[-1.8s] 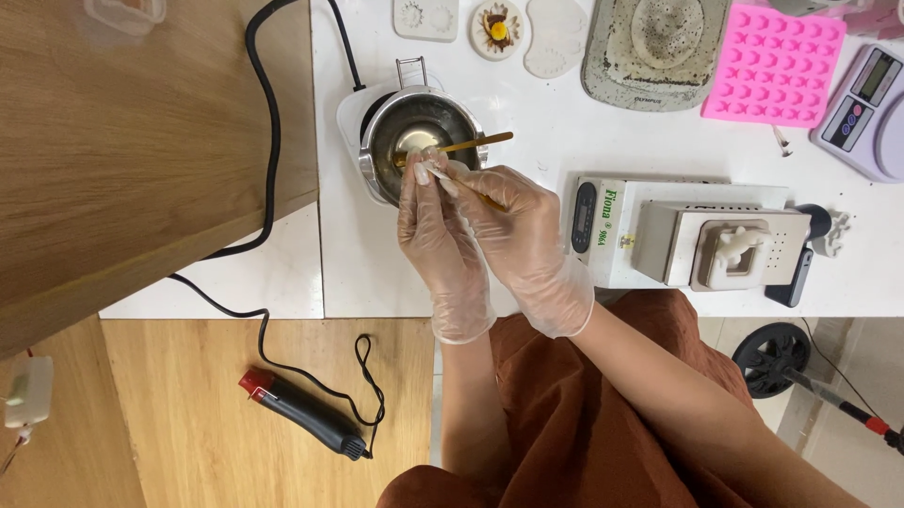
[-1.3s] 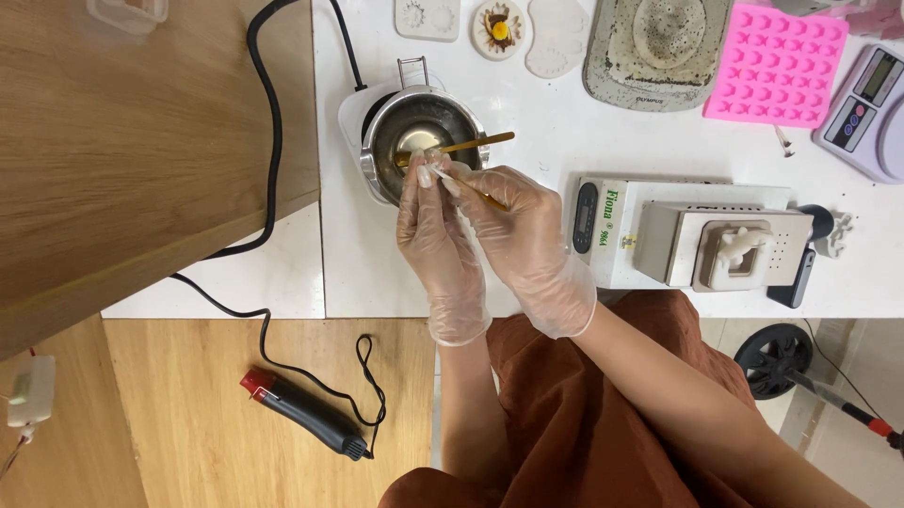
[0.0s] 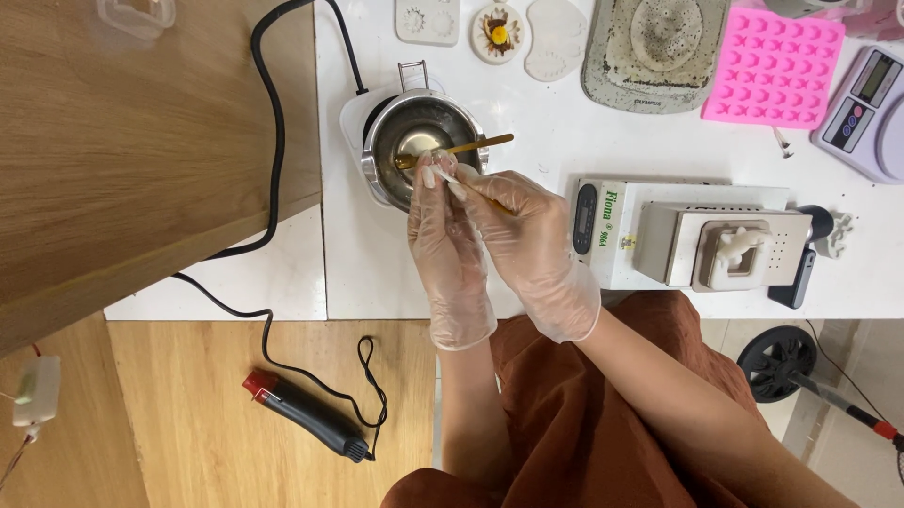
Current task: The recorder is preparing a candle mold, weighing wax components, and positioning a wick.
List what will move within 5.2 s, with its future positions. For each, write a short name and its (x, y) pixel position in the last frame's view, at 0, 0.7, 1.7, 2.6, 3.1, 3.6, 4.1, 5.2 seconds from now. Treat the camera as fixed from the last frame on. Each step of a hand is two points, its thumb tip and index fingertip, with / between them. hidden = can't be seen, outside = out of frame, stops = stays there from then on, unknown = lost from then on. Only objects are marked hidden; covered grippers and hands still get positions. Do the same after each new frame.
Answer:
yellow-handled craft knife: (476, 193) (476, 189) (473, 179) (479, 183) (462, 170) (459, 179) (468, 181) (446, 197)
small white wax piece: (436, 162) (440, 163) (438, 158) (445, 164) (432, 165) (416, 169) hidden hidden
left hand: (427, 184)/(431, 157) (430, 178)/(434, 153) (424, 171)/(432, 145) (437, 176)/(439, 154) (417, 180)/(421, 151) (395, 181)/(407, 154) (421, 185)/(413, 162) (418, 189)/(414, 166)
right hand: (463, 194)/(460, 171) (460, 188)/(459, 167) (463, 181)/(464, 164) (460, 182)/(459, 156) (465, 172)/(465, 162) (459, 192)/(456, 183) (461, 194)/(462, 169) (453, 195)/(451, 174)

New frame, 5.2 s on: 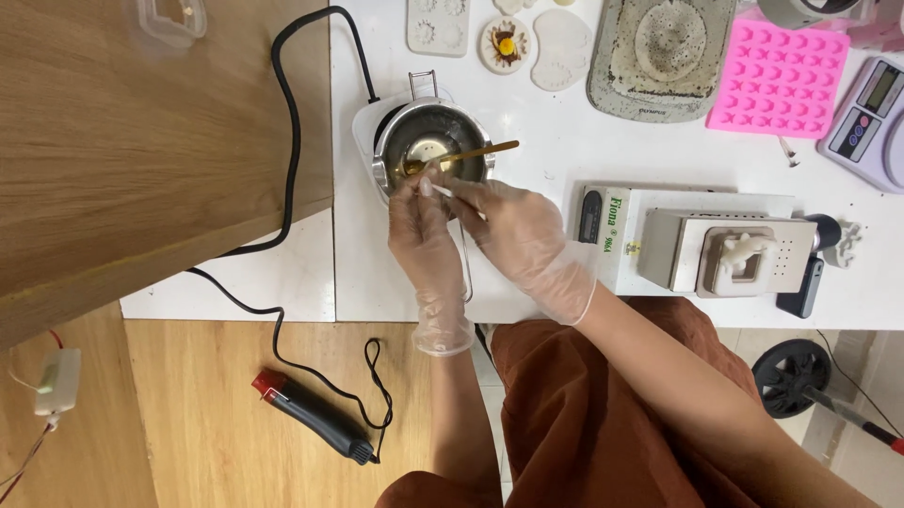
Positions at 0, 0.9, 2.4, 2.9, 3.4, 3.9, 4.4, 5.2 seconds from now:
yellow-handled craft knife: (455, 199) (462, 176) (502, 214) (488, 202) (482, 208) (699, 355) (840, 204) (797, 63)
steel melting pot with wire handle: (432, 155) (432, 155) (427, 170) (422, 160) (423, 170) (435, 180) stops
left hand: (428, 191)/(424, 170) (393, 200)/(408, 176) (443, 231)/(472, 255) (440, 230)/(468, 248) (436, 227)/(460, 245) (418, 243)/(446, 248) (393, 277)/(428, 264) outside
right hand: (461, 197)/(460, 177) (463, 187)/(460, 173) (494, 217)/(505, 225) (486, 209)/(491, 197) (475, 209)/(477, 208) (684, 361)/(669, 331) (813, 203)/(807, 191) (795, 67)/(786, 55)

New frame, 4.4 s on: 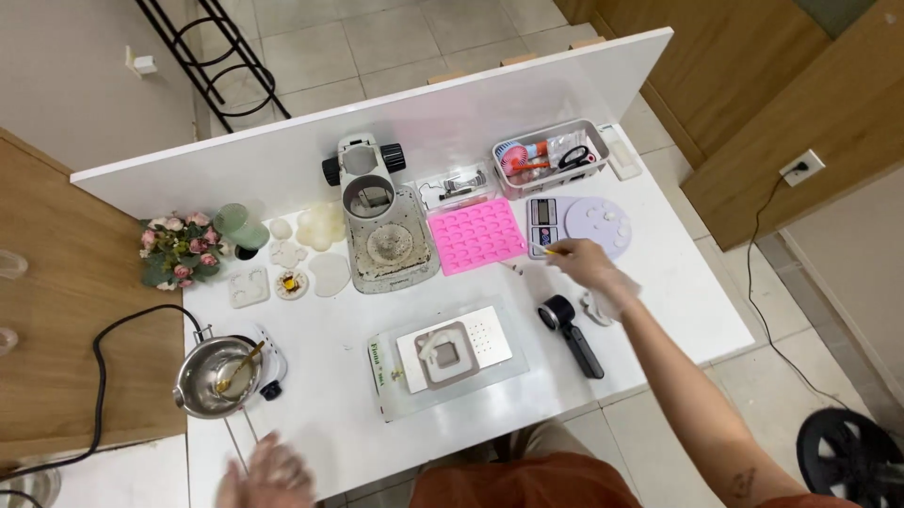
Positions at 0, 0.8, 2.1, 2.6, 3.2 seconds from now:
yellow-handled craft knife: (554, 251) (483, 192) (473, 181) stops
small white wax piece: hidden (541, 293) (482, 246) (495, 307) (494, 345)
left hand: (231, 459)/(278, 440) (469, 291)/(500, 234) (419, 235)/(458, 194) (423, 311)/(469, 258) (431, 347)/(464, 298)
right hand: (550, 258)/(549, 252) (491, 193)/(482, 190) unknown

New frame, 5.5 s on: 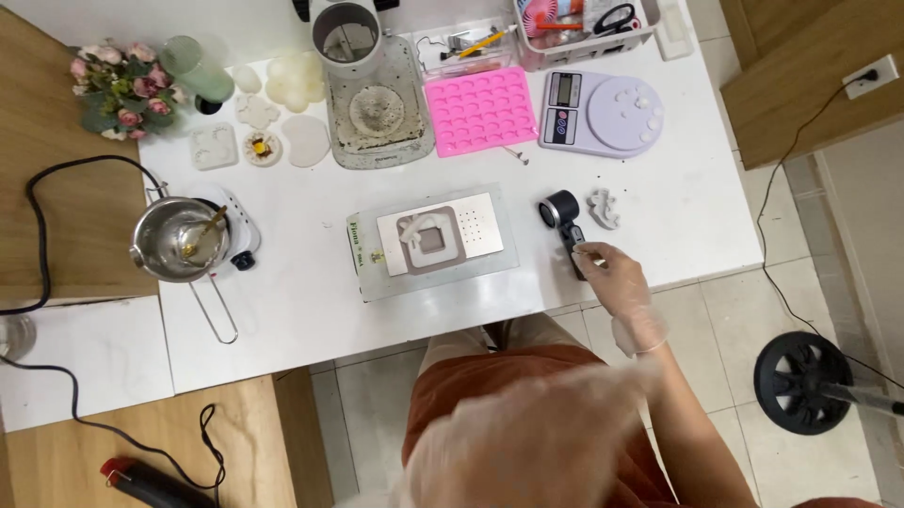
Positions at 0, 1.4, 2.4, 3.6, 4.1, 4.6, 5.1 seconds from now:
long gold spoon: (205, 229) (191, 247) (197, 226) (436, 239) (499, 243) stops
right hand: (577, 257)/(581, 249) (223, 215)/(235, 216) (232, 177)/(231, 189) (502, 194)/(490, 207) (562, 214)/(549, 220) (560, 218)/(549, 220) (558, 220)/(547, 218)

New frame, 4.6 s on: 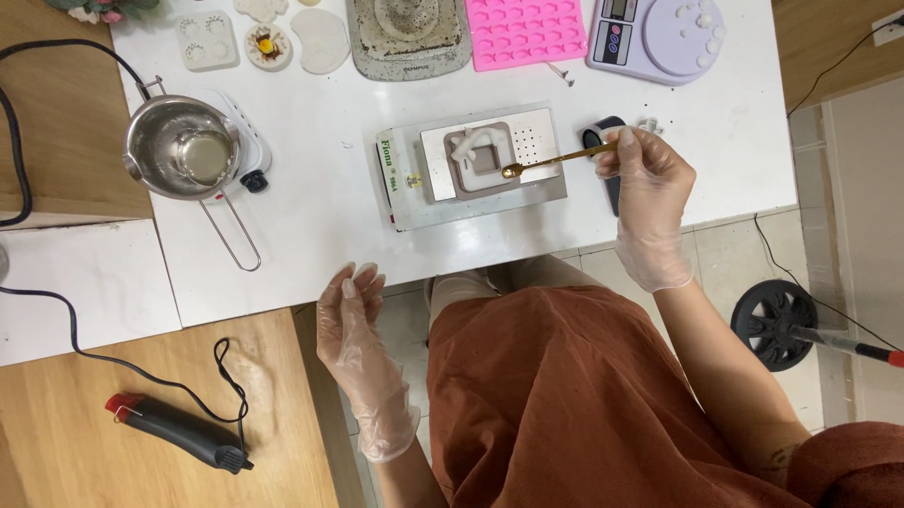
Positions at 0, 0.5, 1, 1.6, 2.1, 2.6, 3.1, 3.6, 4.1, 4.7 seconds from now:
long gold spoon: (561, 158) (560, 155) (563, 157) (562, 151) (564, 157) (524, 131) (214, 139) (205, 135) stops
small white wax piece: hidden hidden hidden hidden hidden hidden (254, 299) (276, 249) (466, 213) (523, 192)
left hand: (346, 283)/(352, 268) (348, 283)/(353, 267) (349, 284)/(354, 269) (350, 284)/(356, 267) (351, 283)/(356, 267) (329, 295)/(335, 275) (218, 326)/(244, 274) (236, 303)/(270, 228) (444, 256)/(441, 199) (510, 221)/(504, 186)
right hand: (623, 132)/(607, 135) (624, 132)/(609, 132) (620, 135)/(606, 133) (620, 129)/(607, 128) (622, 134)/(610, 132) (593, 93)/(576, 100) (244, 113)/(237, 116) (289, 237)/(271, 216) (475, 229)/(472, 205) (527, 194)/(526, 180)

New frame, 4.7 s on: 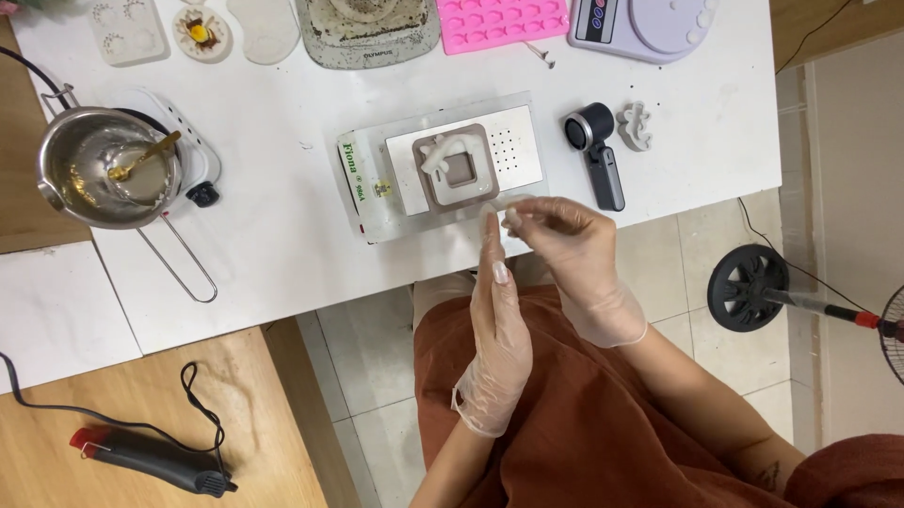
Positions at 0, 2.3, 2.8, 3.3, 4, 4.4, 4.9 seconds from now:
small white wax piece: (511, 219) (740, 53) hidden hidden hidden hidden hidden
small white wax piece: hidden hidden hidden hidden hidden (538, 275) (503, 278)
right hand: (516, 222)/(514, 205) (733, 67)/(733, 56) outside/(676, 7) (666, 12)/(669, 12) (639, 292)/(629, 268) (563, 299)/(554, 275) (524, 294)/(524, 264)

